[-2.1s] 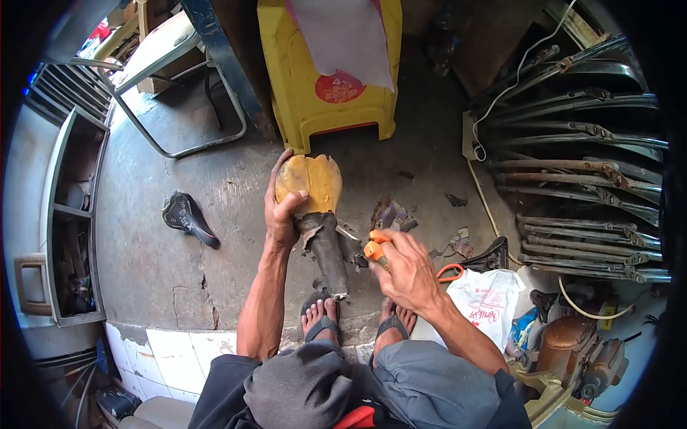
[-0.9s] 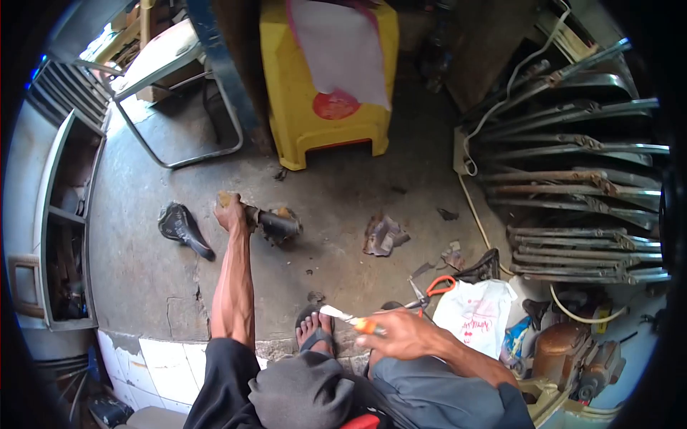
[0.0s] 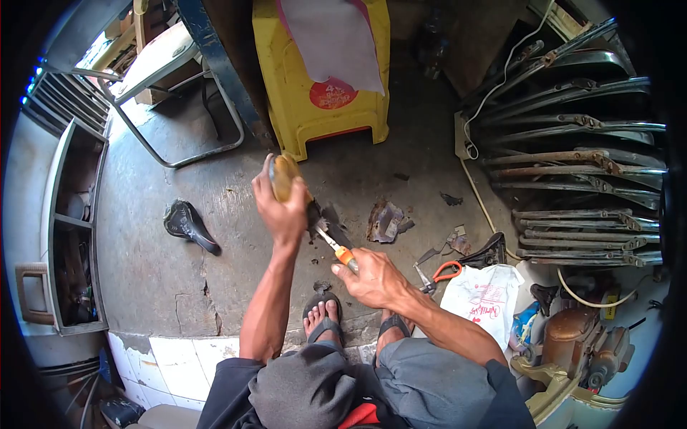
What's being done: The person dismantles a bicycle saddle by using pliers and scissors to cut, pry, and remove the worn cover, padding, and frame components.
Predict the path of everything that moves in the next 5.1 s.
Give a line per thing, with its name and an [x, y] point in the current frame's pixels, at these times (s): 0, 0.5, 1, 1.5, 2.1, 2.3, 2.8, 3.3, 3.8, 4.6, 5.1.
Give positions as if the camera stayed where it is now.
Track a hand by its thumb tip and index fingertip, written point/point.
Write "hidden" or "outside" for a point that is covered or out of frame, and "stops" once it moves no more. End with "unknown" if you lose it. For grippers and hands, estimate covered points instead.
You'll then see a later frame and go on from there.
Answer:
worn bicycle saddle with exposed yellow foam: [302, 199] [239, 192] [298, 210] [335, 227] [354, 291] [336, 287] [355, 326] [380, 345] [385, 332] [343, 247] [366, 252]
orange-handled pliers: [341, 252] [403, 261] [407, 261] stops
left hand: [299, 181]/[274, 160] [217, 170]/[209, 168] [270, 183]/[272, 157] [310, 199]/[295, 186] [370, 234]/[342, 248] [368, 240]/[338, 250] [379, 269]/[347, 272] [390, 302]/[374, 288] [375, 316]/[352, 305] [322, 230]/[309, 232] [343, 231]/[334, 254]
right hand: [337, 267]/[350, 261] [395, 283]/[403, 273] [384, 259]/[393, 240] [358, 250]/[356, 240] [382, 284]/[379, 273] [366, 296]/[369, 284] [371, 327]/[384, 301] [378, 351]/[399, 326] [387, 376]/[393, 355] [464, 223]/[463, 220] [391, 250]/[398, 225]

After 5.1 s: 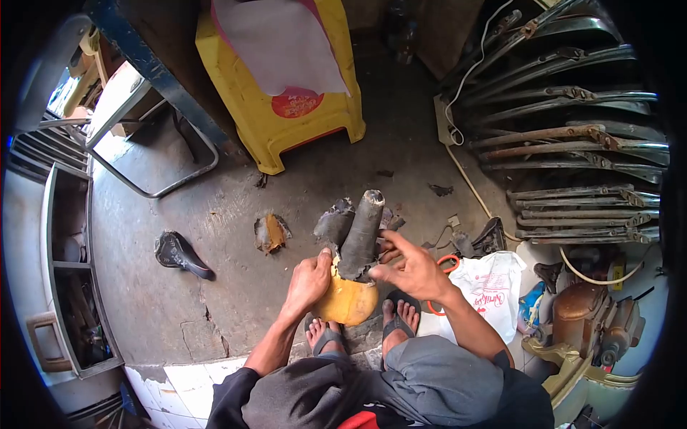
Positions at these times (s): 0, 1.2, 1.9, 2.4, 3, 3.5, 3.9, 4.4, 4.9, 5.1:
worn bicycle saddle with exposed yellow foam: [352, 268] [346, 261] [347, 261] [353, 260] [360, 267] [360, 267] [359, 266] [360, 261] [367, 274] [369, 277]
scissors with orange loop handles: [443, 268] [430, 284] [445, 276] [444, 276] [391, 284] [389, 284] [388, 282] [398, 289] [434, 262] [434, 262]
left hand: [326, 248]/[321, 270] [344, 260]/[339, 247] [335, 259]/[334, 253] [346, 256]/[342, 248] [347, 265]/[348, 253] [351, 264]/[351, 255] [349, 264]/[350, 256] [353, 256]/[348, 253] [362, 261]/[352, 267] [363, 267]/[355, 272]
right hand: [375, 267]/[382, 236] [441, 282]/[442, 260] [459, 281]/[468, 265] [438, 291]/[455, 264] [390, 294]/[392, 299] [392, 282]/[389, 297] [387, 289]/[394, 295] [391, 291]/[403, 291] [375, 259]/[384, 256] [373, 255]/[385, 266]

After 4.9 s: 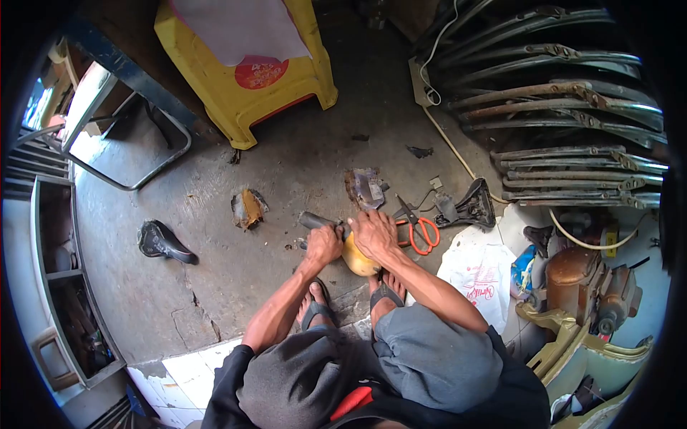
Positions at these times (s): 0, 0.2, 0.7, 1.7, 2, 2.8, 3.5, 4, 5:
worn bicycle saddle with exposed yellow foam: [348, 241] [350, 245] [398, 209] [348, 236] [351, 240] [328, 233] [320, 236] stops
scissors with orange loop handles: [416, 225] [416, 225] [416, 225] [416, 225] [416, 225] [413, 222] [412, 217] [352, 259] [350, 256]
left hand: [341, 228]/[332, 236] [343, 235]/[335, 241] [272, 225]/[263, 219] [323, 214]/[325, 221] [313, 216]/[321, 206] [318, 232]/[295, 210] [311, 232]/[307, 228] stops
right hand: [353, 225]/[363, 222] [352, 221]/[366, 232] [411, 197]/[420, 206] [365, 225]/[364, 240] [364, 227]/[364, 238] [415, 240]/[421, 221] [416, 234]/[425, 218] [348, 260]/[357, 274] [350, 254]/[352, 277]

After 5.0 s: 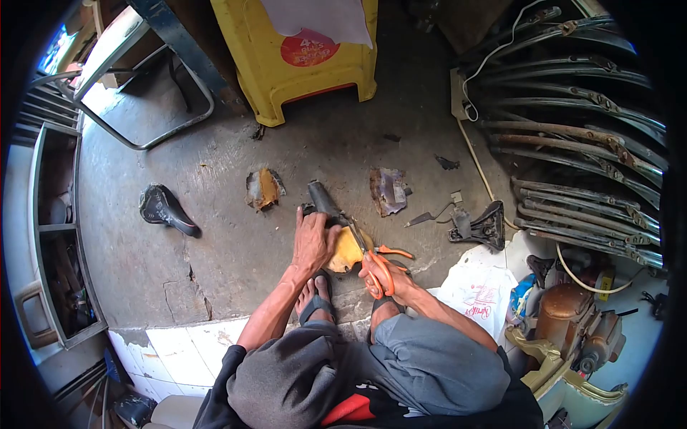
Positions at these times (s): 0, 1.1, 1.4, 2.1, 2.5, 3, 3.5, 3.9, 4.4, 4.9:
worn bicycle saddle with exposed yellow foam: [339, 230] [335, 231] [337, 232] [349, 230] [359, 228] [371, 229] [371, 249] [363, 246] [356, 250] [364, 246]
scissors with orange loop handles: [369, 258] [352, 251] [356, 257] [384, 251] [385, 243] [400, 242] [393, 239] [377, 236] [377, 241] [381, 241]
left hand: [333, 225]/[328, 220] [326, 219]/[323, 218] [326, 216]/[322, 218] [333, 217]/[330, 220] [356, 219]/[350, 212] [365, 225]/[361, 223] [364, 248]/[356, 247] [354, 260]/[345, 257] [320, 261]/[304, 250] [359, 246]/[350, 247]
right hand: [368, 255]/[364, 278] [348, 244]/[352, 271] [346, 259]/[356, 276] [370, 248]/[375, 270] [368, 247]/[374, 257] [385, 243]/[391, 247] [379, 239]/[388, 244] [372, 251]/[384, 244] [367, 248]/[383, 248] [369, 250]/[385, 251]

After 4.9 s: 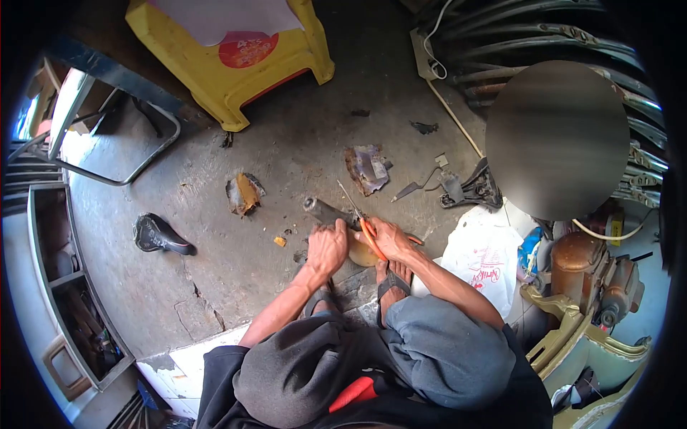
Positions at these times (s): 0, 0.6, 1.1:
scissors with orange loop handles: [363, 223] [384, 232] [379, 228]
left hand: [345, 231]/[337, 234] [333, 211]/[327, 214] [339, 211]/[327, 208]
right hand: [356, 234]/[374, 231] [372, 231]/[381, 248] [374, 234]/[384, 242]

